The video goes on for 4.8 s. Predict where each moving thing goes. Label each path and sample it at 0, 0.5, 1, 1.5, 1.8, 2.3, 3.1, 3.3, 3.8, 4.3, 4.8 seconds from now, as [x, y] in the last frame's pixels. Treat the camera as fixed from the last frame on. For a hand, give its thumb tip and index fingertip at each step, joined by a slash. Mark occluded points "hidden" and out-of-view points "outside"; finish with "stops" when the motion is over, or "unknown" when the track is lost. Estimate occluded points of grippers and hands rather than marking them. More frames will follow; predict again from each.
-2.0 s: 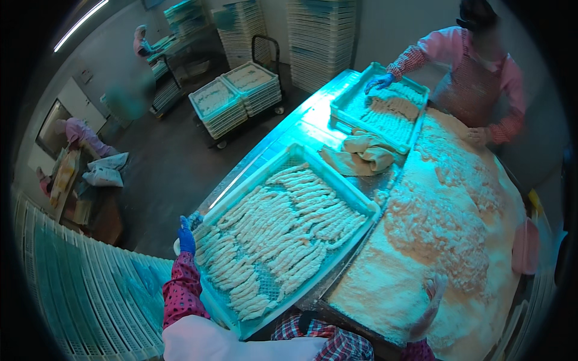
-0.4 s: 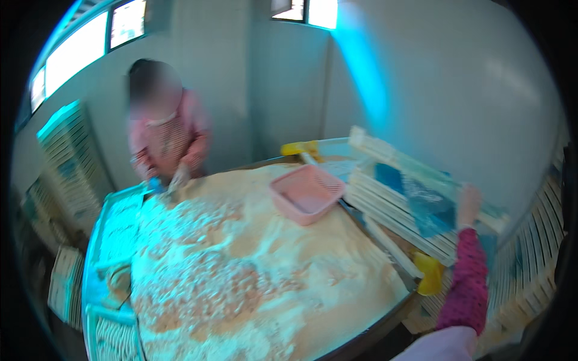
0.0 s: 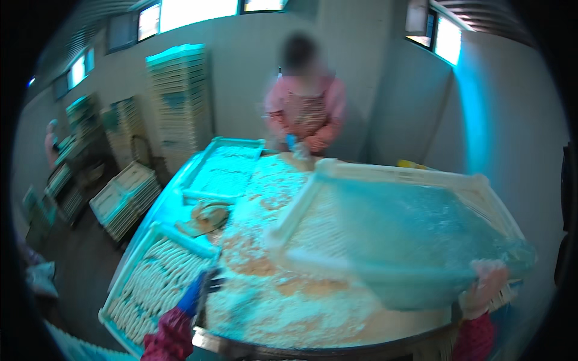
white mesh tray: [393, 226] [166, 275] [164, 292] [164, 290] [159, 292] [162, 292] [160, 290] [155, 288] stops
translucent blue plastic sheet: [424, 239] [170, 265] [160, 289] [159, 289] [157, 289] [162, 291] [160, 294] [165, 292] [174, 287] [89, 190] [129, 255]
left hand: [199, 273]/[211, 268] [119, 331]/[112, 317] [132, 348]/[121, 341] [139, 354]/[126, 349] [142, 354]/[128, 347] [139, 357]/[128, 350] [118, 326]/[99, 313] [129, 294]/[120, 273] [171, 263]/[173, 246] [29, 225]/[28, 223] [119, 339]/[120, 336]
right hand: [475, 274]/[480, 264] [202, 284]/[195, 280] [198, 296]/[194, 294] [199, 276]/[201, 264] [208, 257]/[206, 238] [216, 255]/[215, 241] [212, 251]/[214, 249] [201, 250]/[202, 247] [175, 246]/[172, 244] [100, 146]/[83, 145] [196, 234]/[192, 234]

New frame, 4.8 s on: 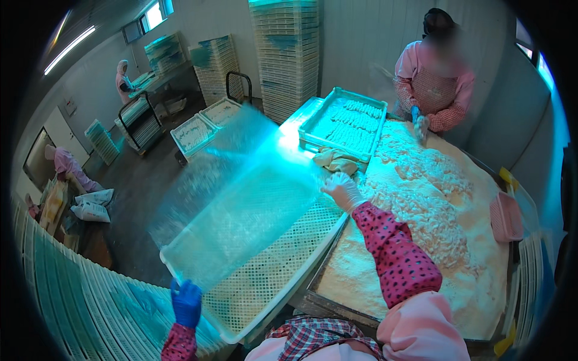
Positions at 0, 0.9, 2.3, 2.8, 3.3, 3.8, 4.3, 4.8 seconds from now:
translucent blue plastic sheet: [239, 199] [276, 236] stops
breaded meat strip: hidden hidden [421, 285] [406, 278] [402, 276] [389, 287] [374, 280] [363, 295]
left hand: [196, 294]/[199, 292] [246, 330]/[235, 315] [418, 295]/[421, 278] [401, 281]/[404, 272] [396, 283]/[402, 272] [382, 291]/[390, 280] [379, 276]/[379, 271] [362, 283]/[369, 283]
right hand: [331, 188]/[326, 187] [344, 235]/[343, 232] [433, 296]/[442, 288] [471, 270]/[472, 271] [419, 288]/[428, 277] [397, 296]/[401, 282] [422, 280]/[426, 271] [395, 274]/[412, 260]

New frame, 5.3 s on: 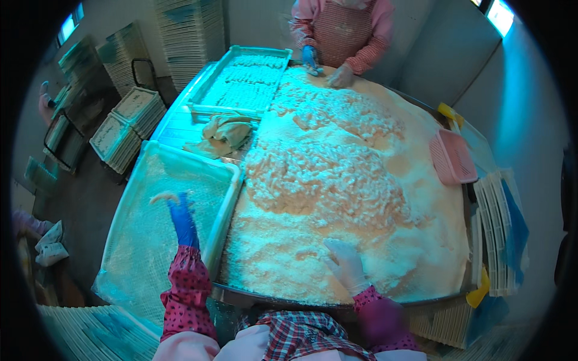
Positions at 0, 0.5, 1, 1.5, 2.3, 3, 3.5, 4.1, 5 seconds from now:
breaded meat strip: hidden [346, 221] [316, 244] [309, 262] hidden hidden hidden hidden hidden
breaded meat strip: hidden hidden hidden hidden hidden [325, 256] [317, 251] [313, 254] [308, 266]
left hand: [181, 196]/[189, 196] [218, 183]/[223, 181] [313, 245]/[315, 238] [295, 248]/[308, 239] [230, 261]/[226, 244] [322, 262]/[330, 252] [312, 259]/[315, 248] [308, 262]/[315, 247] [301, 252]/[314, 250]
right hand: [325, 259]/[324, 246] [343, 242]/[343, 229] [359, 259]/[360, 246] [326, 262]/[342, 234] [362, 264]/[360, 255] [436, 244]/[439, 244] [411, 258]/[416, 249] [346, 270]/[348, 259] [344, 261]/[346, 246]

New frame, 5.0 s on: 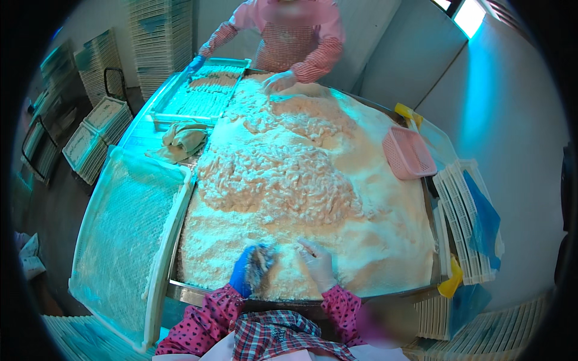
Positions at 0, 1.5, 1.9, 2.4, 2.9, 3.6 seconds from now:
breaded meat strip: hidden hidden hidden hidden [380, 234] [318, 252]
left hand: [252, 248]/[265, 247] [134, 277]/[135, 271] [174, 256]/[172, 243] [267, 261]/[274, 246] [361, 251]/[377, 230] [315, 259]/[317, 249]
right hand: [296, 256]/[297, 242] [310, 261]/[316, 245] [395, 226]/[399, 219] [390, 227]/[391, 227] [398, 237]/[403, 235] [372, 212]/[376, 207]

